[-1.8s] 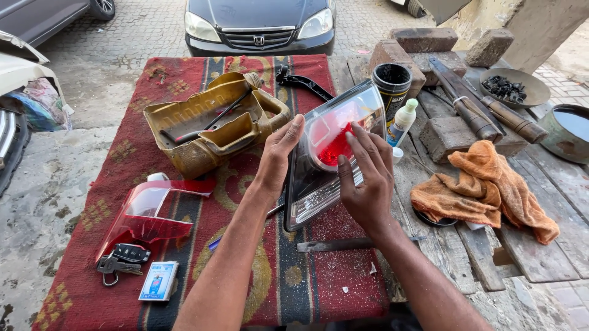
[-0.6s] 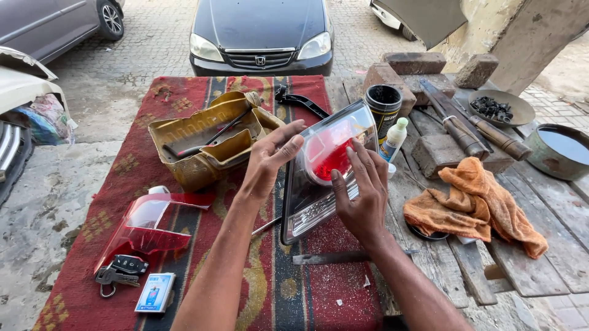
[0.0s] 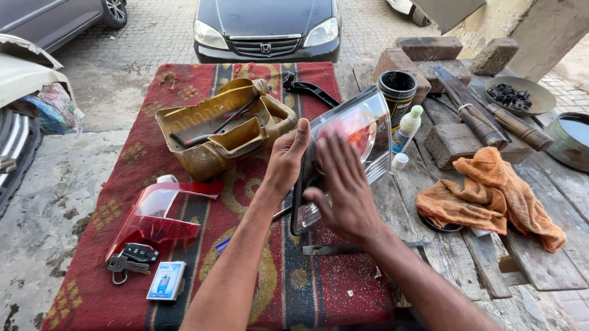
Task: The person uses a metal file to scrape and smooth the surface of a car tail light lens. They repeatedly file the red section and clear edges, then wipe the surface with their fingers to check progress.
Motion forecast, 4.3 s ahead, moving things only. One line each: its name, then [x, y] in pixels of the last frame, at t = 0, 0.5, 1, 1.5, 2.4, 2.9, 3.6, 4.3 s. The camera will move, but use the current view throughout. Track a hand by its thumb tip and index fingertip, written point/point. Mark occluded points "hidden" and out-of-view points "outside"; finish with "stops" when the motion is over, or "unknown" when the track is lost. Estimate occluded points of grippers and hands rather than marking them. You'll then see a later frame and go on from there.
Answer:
flat metal file: [359, 247] [359, 247] [359, 247] [359, 247] [359, 247] [364, 253] [360, 156] [353, 152]
left hand: [305, 122]/[306, 153] [306, 125]/[310, 155] [304, 126]/[307, 157] [318, 132]/[326, 130] [327, 147]/[333, 141] [321, 145]/[327, 136] [329, 141]/[323, 119] [329, 142]/[323, 123]
right hand: [300, 190]/[317, 140] [298, 196]/[317, 140] [350, 191]/[348, 174] [330, 146]/[353, 105] [343, 253]/[342, 230] [371, 262]/[357, 234] [360, 176]/[363, 144] [355, 174]/[352, 146]

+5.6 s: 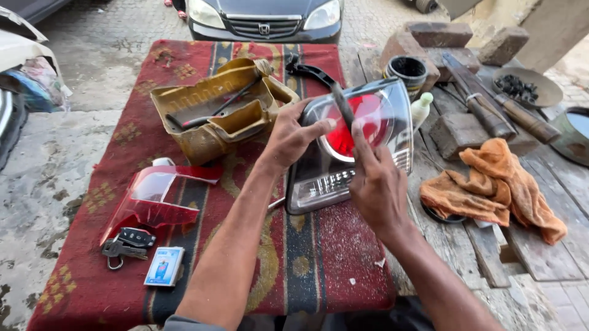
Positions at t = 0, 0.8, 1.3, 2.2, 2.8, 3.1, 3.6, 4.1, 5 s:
flat metal file: [356, 136] [357, 130] [355, 140] [359, 140] [359, 134] [372, 124] [388, 142] [343, 243] [338, 233]
left hand: [331, 124]/[326, 105] [336, 127]/[333, 104] [334, 127]/[327, 104] [334, 125]/[329, 106] [340, 130]/[335, 109] [338, 127]/[333, 106] [349, 136]/[344, 106] [333, 108]/[333, 129] [306, 88]/[337, 101]
right hand: [359, 154]/[353, 129] [362, 149]/[357, 121] [359, 164]/[354, 135] [358, 163]/[354, 135] [359, 155]/[356, 130] [373, 141]/[374, 116] [387, 155]/[397, 130] [351, 249]/[337, 229] [292, 178]/[313, 128]

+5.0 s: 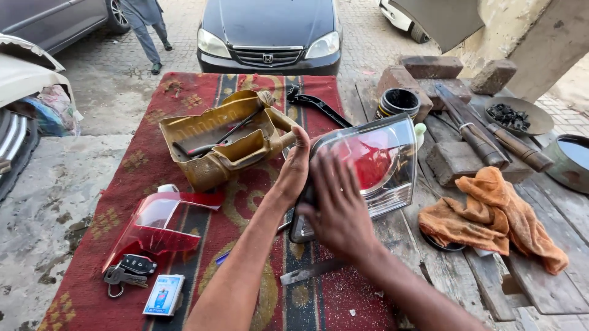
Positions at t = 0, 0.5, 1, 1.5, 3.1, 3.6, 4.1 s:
left hand: [304, 124]/[334, 134] [301, 131]/[323, 158] [301, 136]/[321, 141] [301, 129]/[327, 135] [308, 128]/[333, 142] [313, 126]/[336, 144] [310, 126]/[334, 146]
right hand: [291, 207]/[311, 160] [298, 262]/[314, 220] [392, 163]/[418, 141] [384, 172]/[402, 148] unknown

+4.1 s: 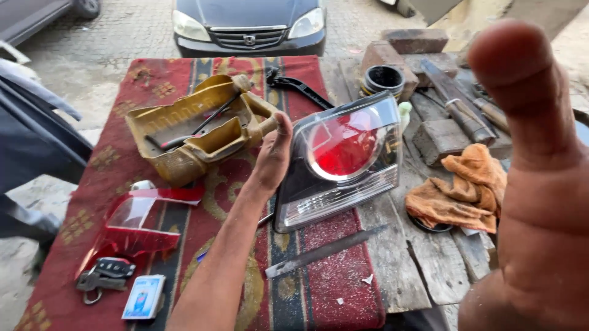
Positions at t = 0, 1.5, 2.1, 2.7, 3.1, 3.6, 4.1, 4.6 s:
car tail light with red and clear lens: [339, 162] [333, 165] [338, 165] [339, 170] stops
flat metal file: [326, 251] [345, 170] [343, 152] [345, 155] [339, 159] [335, 166] [347, 160] [339, 168]
left hand: [288, 114]/[317, 134] [274, 117]/[283, 151] [291, 125]/[306, 146] [308, 142]/[308, 161] [309, 142]/[306, 161] [311, 143]/[313, 160] [312, 146]/[322, 157] [311, 146]/[321, 150]
right hand: [554, 127]/outside [354, 200]/[359, 167] [346, 183]/[347, 148] [351, 184]/[347, 142] [343, 189]/[340, 146] [350, 197]/[337, 151] [358, 197]/[348, 149] [351, 196]/[342, 155]

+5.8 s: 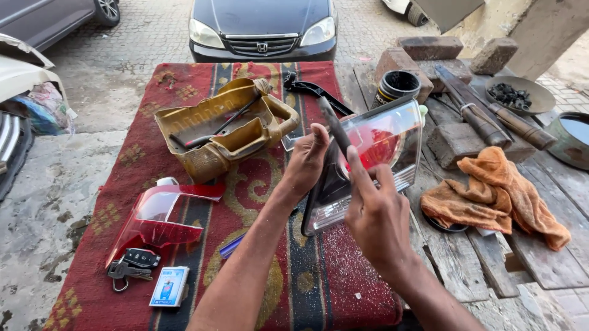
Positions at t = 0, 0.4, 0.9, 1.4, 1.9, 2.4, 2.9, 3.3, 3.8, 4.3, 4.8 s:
flat metal file: [350, 152] [350, 169] [350, 166] [353, 163] [394, 166] [404, 187] [396, 188] [387, 188] [384, 187] [380, 188] [379, 191]
left hand: [317, 129]/[314, 156] [321, 130]/[331, 164] [320, 130]/[330, 161] [318, 130]/[314, 157] [316, 127]/[343, 146] [345, 149]/[354, 126] [327, 136]/[339, 131] [331, 152]/[335, 139] [325, 131]/[326, 143] [331, 129]/[338, 142] [331, 129]/[340, 140]
right hand: [355, 188]/[352, 153] [358, 200]/[356, 164] [359, 202]/[355, 165] [356, 198]/[356, 164] [389, 190]/[405, 161] [391, 203]/[390, 191] [389, 207]/[382, 194] [382, 208]/[381, 192] [381, 210]/[379, 193] [380, 213]/[377, 198] [377, 214]/[375, 198]

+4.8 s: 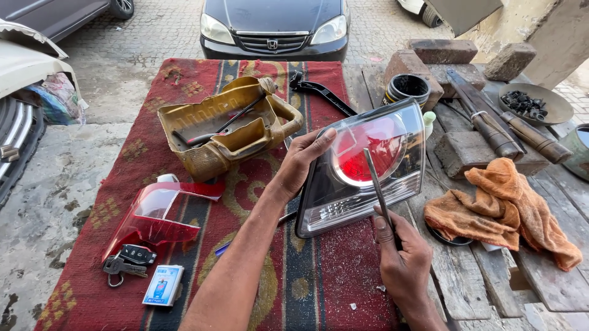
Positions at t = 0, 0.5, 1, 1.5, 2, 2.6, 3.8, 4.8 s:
flat metal file: [381, 200] [379, 200] [381, 198] [395, 174] [395, 160] [365, 146] [358, 145] [351, 154]
left hand: [334, 134]/[343, 145] [329, 130]/[341, 149] [330, 130]/[346, 144] [333, 130]/[343, 148] [338, 130]/[350, 131] [348, 171]/[345, 131] [341, 162]/[337, 130] [340, 161]/[337, 126]
right hand: [378, 223]/[377, 206] [378, 222]/[376, 207] [381, 224]/[377, 212] [406, 192]/[377, 188] [402, 184]/[392, 181] [374, 171]/[368, 145] [367, 179]/[356, 146] [365, 184]/[353, 154]

